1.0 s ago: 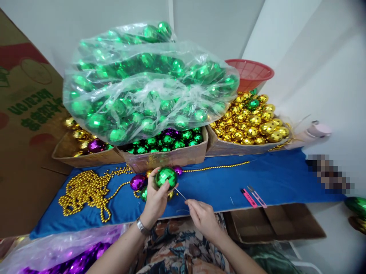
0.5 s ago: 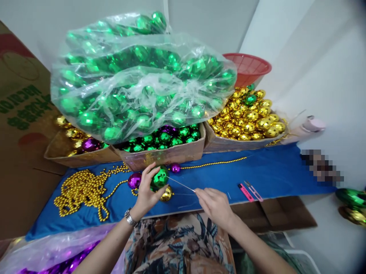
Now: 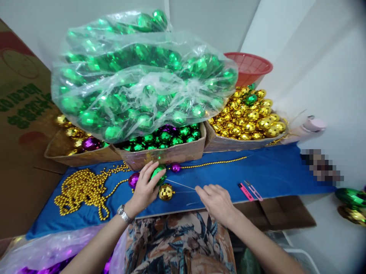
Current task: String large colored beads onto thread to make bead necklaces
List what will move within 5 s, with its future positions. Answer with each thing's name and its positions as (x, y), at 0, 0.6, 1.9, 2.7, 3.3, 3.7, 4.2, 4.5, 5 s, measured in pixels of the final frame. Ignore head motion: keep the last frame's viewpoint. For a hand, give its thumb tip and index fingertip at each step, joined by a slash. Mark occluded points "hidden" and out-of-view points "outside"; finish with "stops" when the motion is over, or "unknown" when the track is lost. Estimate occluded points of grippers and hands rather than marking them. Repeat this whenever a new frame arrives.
large green faceted bead: (158, 176) (156, 178) (156, 173) (156, 171) (156, 172) (163, 176) (166, 181) (169, 185) (178, 189)
long threaded needle: (181, 184) (180, 183) (183, 173) (179, 190) (179, 189) (180, 189) (180, 192) (181, 193) (178, 187)
left hand: (158, 182)/(166, 171) (157, 182)/(163, 169) (161, 176)/(157, 163) (148, 167)/(155, 163) (148, 167)/(155, 164) (158, 175)/(157, 166) (164, 183)/(160, 169) (169, 190)/(165, 172) (125, 171)/(125, 170)
right hand: (202, 192)/(197, 189) (201, 191)/(197, 189) (199, 185)/(195, 184) (193, 199)/(189, 201) (193, 200)/(188, 200) (190, 198)/(185, 198) (188, 198)/(183, 197) (187, 196)/(182, 198) (190, 197)/(188, 202)

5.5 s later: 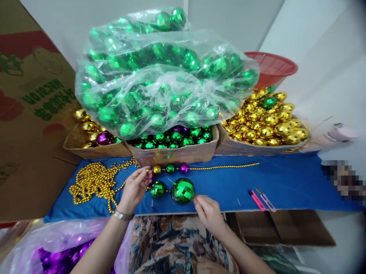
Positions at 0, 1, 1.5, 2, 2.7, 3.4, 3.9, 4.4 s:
large green faceted bead: (183, 191) (189, 189) (198, 196) (197, 194) (176, 196) (179, 200) stops
long threaded needle: (182, 190) (190, 188) hidden hidden (277, 159) (227, 162) (208, 171) (173, 179)
small gold spacer bead: (148, 170) (178, 180) (182, 191) (185, 193) (187, 195) stops
left hand: (146, 170)/(147, 168) (178, 179)/(179, 176) (196, 187)/(197, 187) (195, 203)/(199, 184) (156, 200)/(172, 187) (133, 175)/(133, 170) (102, 139)/(96, 137) unknown
right hand: (197, 200)/(192, 205) (204, 198)/(199, 197) (206, 193)/(201, 184) (212, 185)/(206, 184) (267, 170)/(260, 170) (226, 178)/(224, 173) (211, 186)/(210, 183) (190, 189)/(183, 185)

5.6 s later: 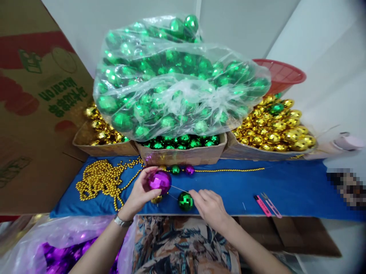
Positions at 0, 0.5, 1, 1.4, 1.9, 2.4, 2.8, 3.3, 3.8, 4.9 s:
large purple faceted bead: (160, 182) (174, 188) (189, 187) (191, 187) (188, 188) (192, 187) (204, 191) (210, 193) (212, 191) (198, 192)
long threaded needle: (180, 190) (187, 193) (187, 184) (190, 185) (187, 187) (192, 185) (201, 182) (213, 179) (224, 176) (306, 167)
small gold spacer bead: hidden hidden hidden hidden (169, 174) (181, 176) hidden hidden hidden (218, 194)
left hand: (161, 190)/(158, 169) (176, 199)/(167, 172) (135, 165)/(135, 165) (134, 166)/(134, 167) (168, 174)/(169, 172) (180, 176)/(179, 174) (201, 186)/(200, 185) (215, 180)/(215, 180) (214, 192)/(215, 182) (207, 203)/(210, 190)
right hand: (196, 197)/(190, 194) (192, 198)/(188, 196) (201, 196)/(197, 200) (204, 196)/(199, 198) (203, 198)/(198, 199) (208, 197)/(203, 196) (214, 196)/(209, 188) (216, 190)/(209, 188) (223, 183)/(216, 181) (288, 179)/(280, 176)

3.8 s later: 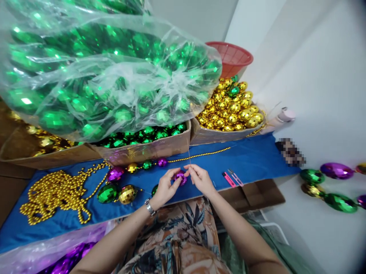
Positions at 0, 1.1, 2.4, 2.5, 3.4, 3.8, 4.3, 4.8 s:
large green faceted bead: (157, 191) (157, 191) (157, 191) (157, 191) (136, 183) (151, 200) (152, 200) (151, 188)
large purple faceted bead: (181, 178) (171, 182) (173, 182) (173, 182) (161, 173) (163, 173) (172, 176) (173, 175)
long threaded needle: (189, 162) (251, 141) (240, 142) (238, 140) (173, 155) (178, 152) (185, 147) (192, 143)
partly strung bead necklace: (132, 168) (132, 168) (134, 168) (133, 168) (142, 166) (143, 165) (146, 165) (159, 167)
small gold spacer bead: hidden hidden (164, 187) (164, 187) (148, 176) (157, 188) (162, 190) (163, 182)
left hand: (182, 178)/(183, 169) (179, 190)/(181, 178) (138, 193)/(127, 184) (141, 195)/(130, 185) (123, 207)/(127, 194) (124, 207)/(129, 195) (125, 205)/(130, 193) (130, 190)/(132, 181)
right hand: (188, 168)/(183, 168) (239, 154)/(235, 152) (229, 157)/(225, 155) (228, 157)/(223, 155) (180, 159)/(178, 159) (178, 162)/(175, 160) (187, 160)/(183, 158) (202, 155)/(199, 155)

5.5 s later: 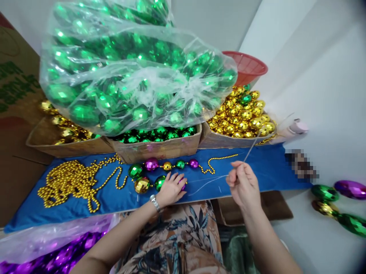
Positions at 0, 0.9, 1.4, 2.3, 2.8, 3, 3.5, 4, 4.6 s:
large green faceted bead: (161, 183) (143, 188) (139, 191) stops
large purple faceted bead: (180, 183) (164, 180) (162, 181) (160, 187) (158, 185) stops
long threaded needle: (251, 148) (256, 150) (258, 147) (264, 149) (242, 145) (209, 151) (228, 152) (224, 158) (215, 157)
left hand: (185, 192)/(188, 180) (170, 186)/(174, 176) (167, 186)/(169, 176) (160, 190)/(167, 180) (179, 187)/(180, 176) (199, 182)/(202, 174) (214, 145)/(213, 148) (237, 130)/(238, 126) (216, 134)/(212, 130)
right hand: (240, 165)/(234, 165) (246, 162)/(241, 161) (246, 161)/(242, 158) (250, 158)/(245, 157) (234, 161)/(225, 159) (211, 168)/(202, 166) (225, 167)/(215, 165) (223, 170)/(213, 169) (221, 176)/(216, 168)

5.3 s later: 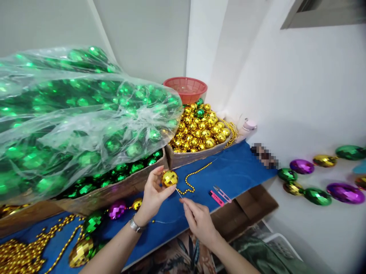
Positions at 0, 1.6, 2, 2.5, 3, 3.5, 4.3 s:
gold faceted bead: (170, 179) (147, 195) (128, 194) (129, 205) (140, 218) (143, 205) (130, 199)
long threaded needle: (179, 193) (163, 204) (156, 199) (159, 205) (158, 209) (160, 202) (155, 210)
left hand: (175, 187)/(164, 168) (153, 200)/(145, 183) (135, 201)/(128, 183) (131, 209)/(133, 192) (141, 220)/(150, 205) (146, 214)/(149, 199) (122, 196)/(128, 189)
right hand: (185, 207)/(177, 201) (172, 215)/(164, 210) (177, 214)/(168, 208) (179, 209)/(171, 204) (174, 208)/(168, 205) (177, 205)/(171, 200) (174, 222)/(169, 221)

